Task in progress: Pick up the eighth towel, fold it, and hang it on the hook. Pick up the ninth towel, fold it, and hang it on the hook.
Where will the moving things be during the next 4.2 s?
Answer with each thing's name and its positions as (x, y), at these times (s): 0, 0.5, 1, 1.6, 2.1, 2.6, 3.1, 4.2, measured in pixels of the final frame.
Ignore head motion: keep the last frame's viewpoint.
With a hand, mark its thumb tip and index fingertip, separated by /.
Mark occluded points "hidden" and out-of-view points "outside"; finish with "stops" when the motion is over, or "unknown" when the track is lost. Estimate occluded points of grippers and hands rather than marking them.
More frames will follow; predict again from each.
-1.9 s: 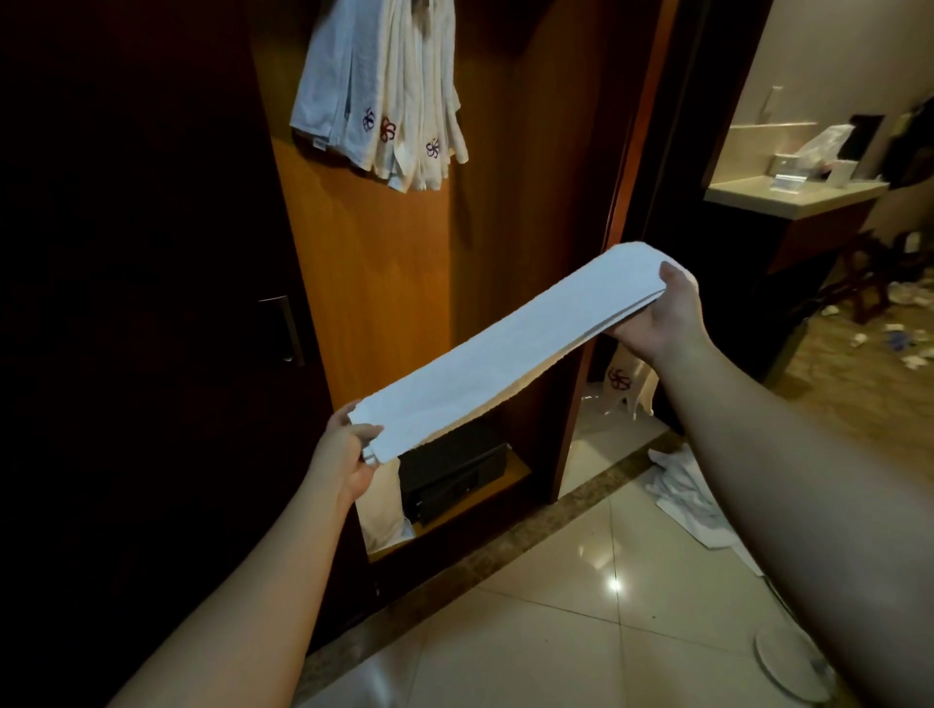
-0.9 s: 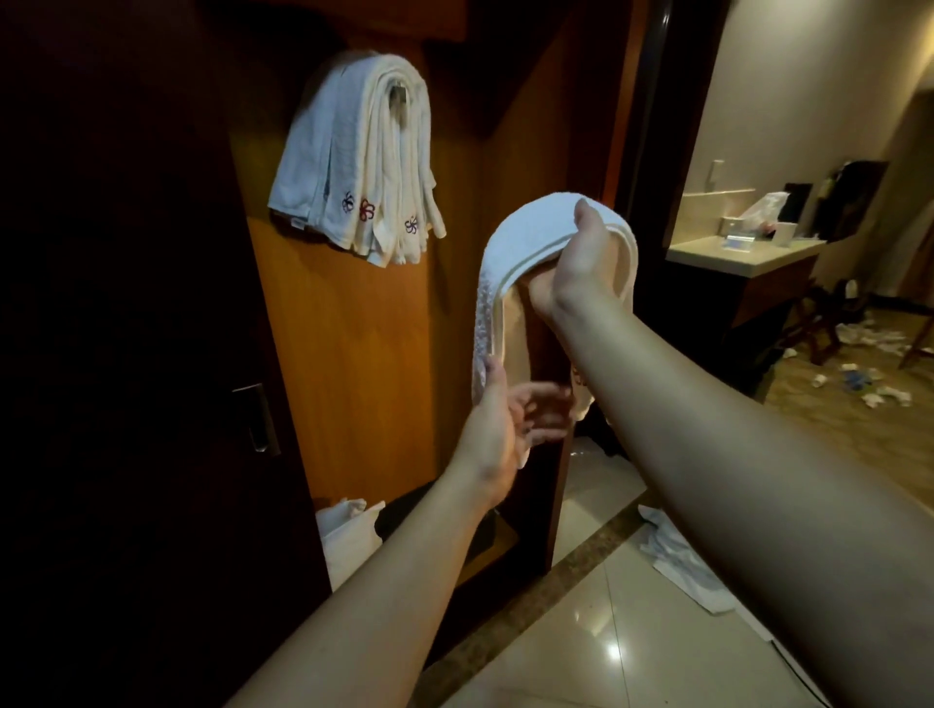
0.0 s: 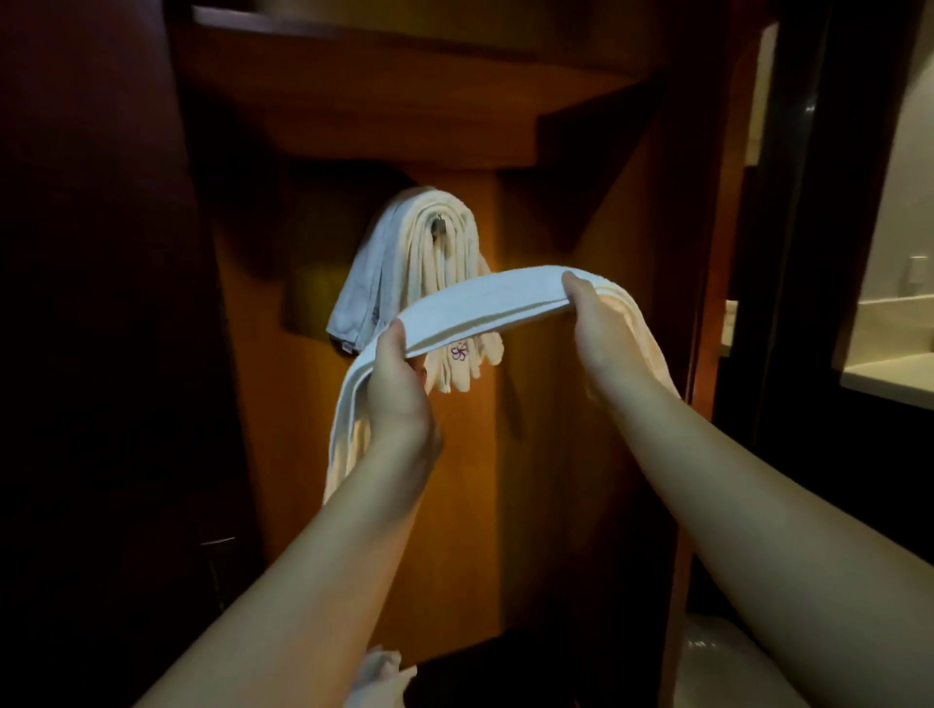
white towel with red flower: (489, 299) (472, 228) (426, 165) (428, 188) (435, 186) (435, 186) hidden hidden
left hand: (398, 325)/(420, 322) (391, 228)/(420, 248) (352, 141)/(400, 170) (352, 223)/(401, 242) (410, 347)/(415, 358) (544, 511)/(534, 507) outside outside
right hand: (575, 272)/(572, 278) (543, 203)/(527, 233) (485, 136)/(479, 161) (499, 222)/(484, 238) (482, 322)/(471, 341) (561, 525)/(566, 506) outside outside

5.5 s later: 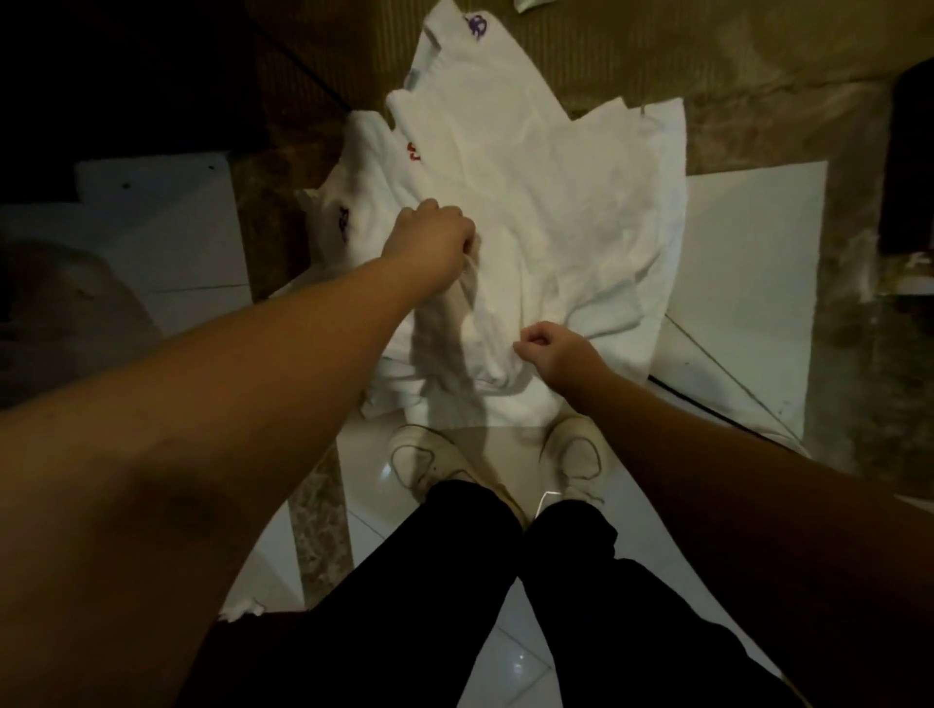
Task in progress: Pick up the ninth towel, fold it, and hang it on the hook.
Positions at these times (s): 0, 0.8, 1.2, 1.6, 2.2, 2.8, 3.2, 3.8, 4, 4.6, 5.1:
right hand: (516, 345)/(519, 346) (767, 445)/(751, 371) unknown

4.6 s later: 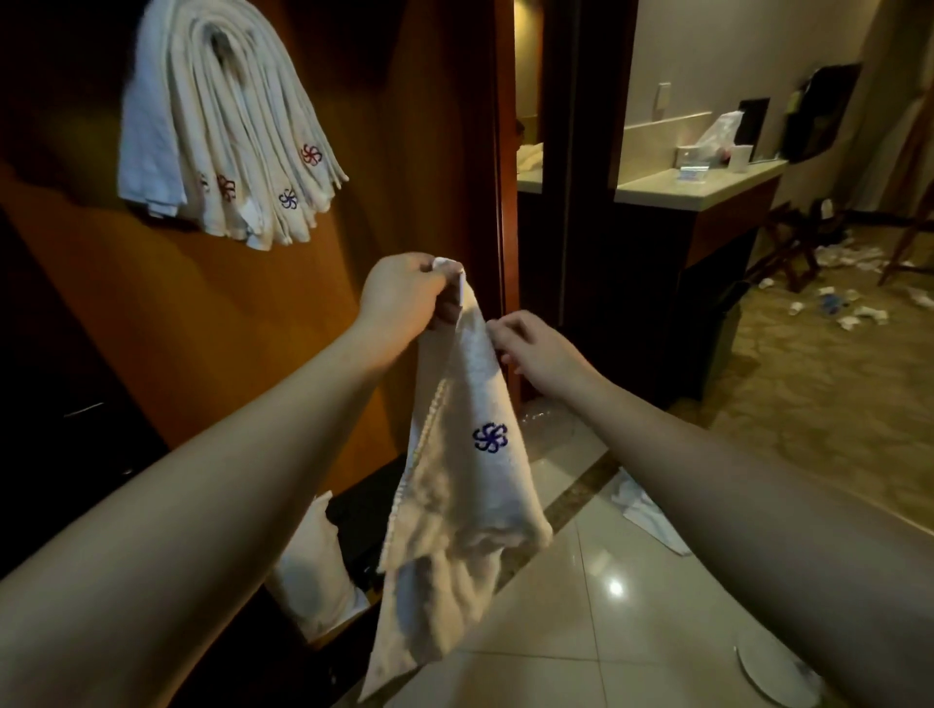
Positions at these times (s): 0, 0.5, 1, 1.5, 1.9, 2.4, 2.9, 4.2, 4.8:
white towel with blue flower: (460, 489) (443, 462) (427, 444) (404, 479) (398, 538) (428, 615) (423, 613) (385, 560) (397, 545)
left hand: (450, 262)/(463, 276) (410, 263)/(409, 262) (271, 246)/(282, 249) (241, 312)/(243, 314) (292, 375)/(305, 376) (369, 411)/(405, 414) (380, 416)/(431, 411) (283, 422)/(310, 421) (272, 406)/(296, 400)
right hand: (486, 321)/(489, 337) (479, 380)/(489, 394) (566, 342)/(565, 354) (545, 332)/(551, 354) (458, 361)/(440, 337) (407, 448)/(399, 441) (407, 427)/(406, 434) (471, 464)/(481, 450) (489, 400)/(491, 368)

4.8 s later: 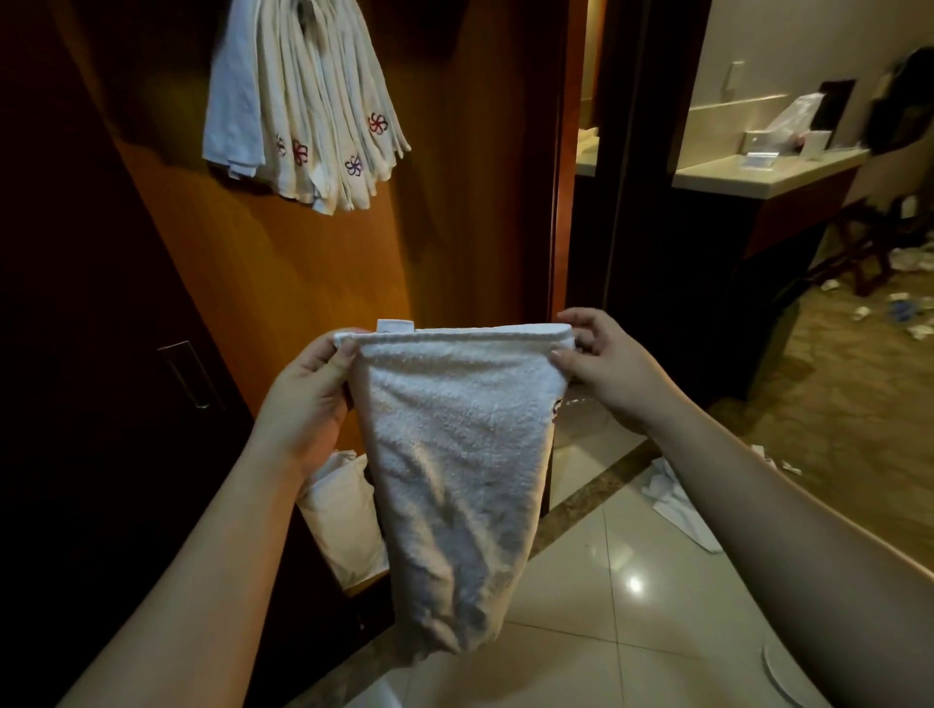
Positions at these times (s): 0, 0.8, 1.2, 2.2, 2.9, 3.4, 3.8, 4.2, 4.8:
white towel with blue flower: (455, 474) (500, 483) (474, 512) (515, 560) (514, 542) (517, 564) (510, 499) (530, 427) (511, 377)
left hand: (353, 338)/(374, 335) (382, 344)/(406, 341) (382, 383)/(408, 384) (484, 433)/(498, 407) (484, 419)/(492, 375) (506, 383)/(531, 381) (447, 345)/(425, 331) (512, 382)/(511, 374) (502, 234)/(495, 246)
right hand: (546, 354)/(552, 322) (548, 372)/(527, 368) (536, 399)/(515, 410) (472, 454)/(483, 377) (476, 477)/(511, 367) (479, 470)/(513, 371) (515, 399)/(509, 357) (556, 281)/(507, 253) (541, 354)/(502, 358)

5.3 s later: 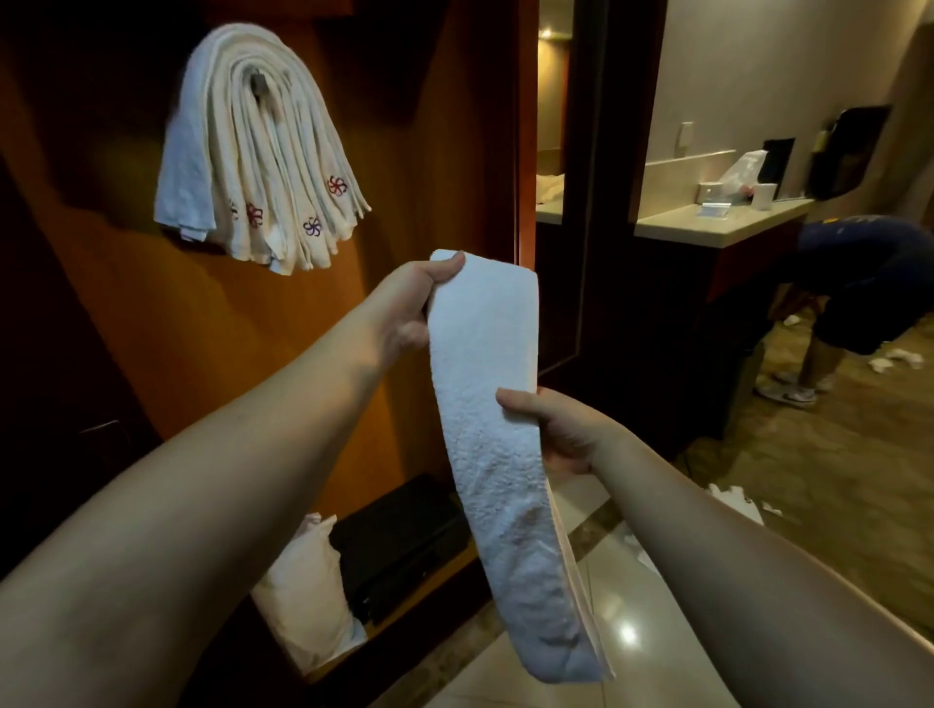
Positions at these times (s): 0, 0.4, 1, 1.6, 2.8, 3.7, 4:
white towel with blue flower: (493, 423) (477, 359) (398, 249) (369, 190) (231, 64) outside (214, 13)
left hand: (472, 264)/(477, 282) (465, 253)/(478, 292) (343, 292)/(417, 332) (311, 284)/(365, 268) (147, 46)/(202, 97) outside outside/(148, 8)
right hand: (483, 406)/(464, 404) (479, 345)/(464, 353) (392, 204)/(381, 251) (387, 135)/(362, 175) (341, 66)/(337, 106) outside/(260, 6) outside/(246, 35)

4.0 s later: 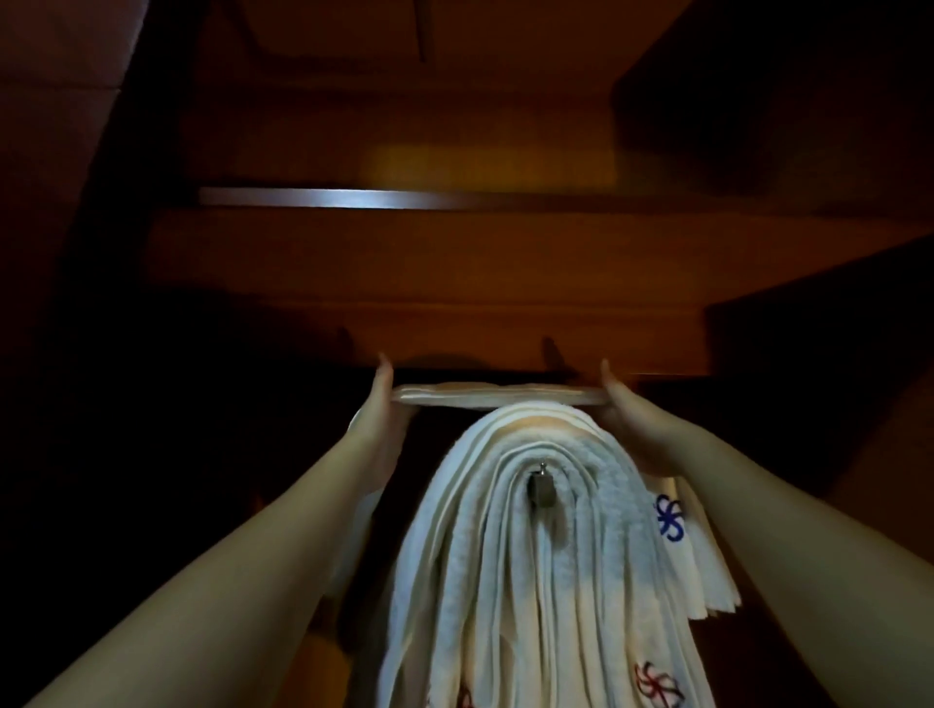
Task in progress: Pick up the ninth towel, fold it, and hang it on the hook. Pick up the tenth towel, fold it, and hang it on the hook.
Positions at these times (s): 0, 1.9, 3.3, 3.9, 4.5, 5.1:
white towel with blue flower: (499, 394) (315, 576) hidden hidden hidden hidden
left hand: (388, 353)/(440, 384) outside unknown
right hand: (596, 360)/(544, 406) outside unknown

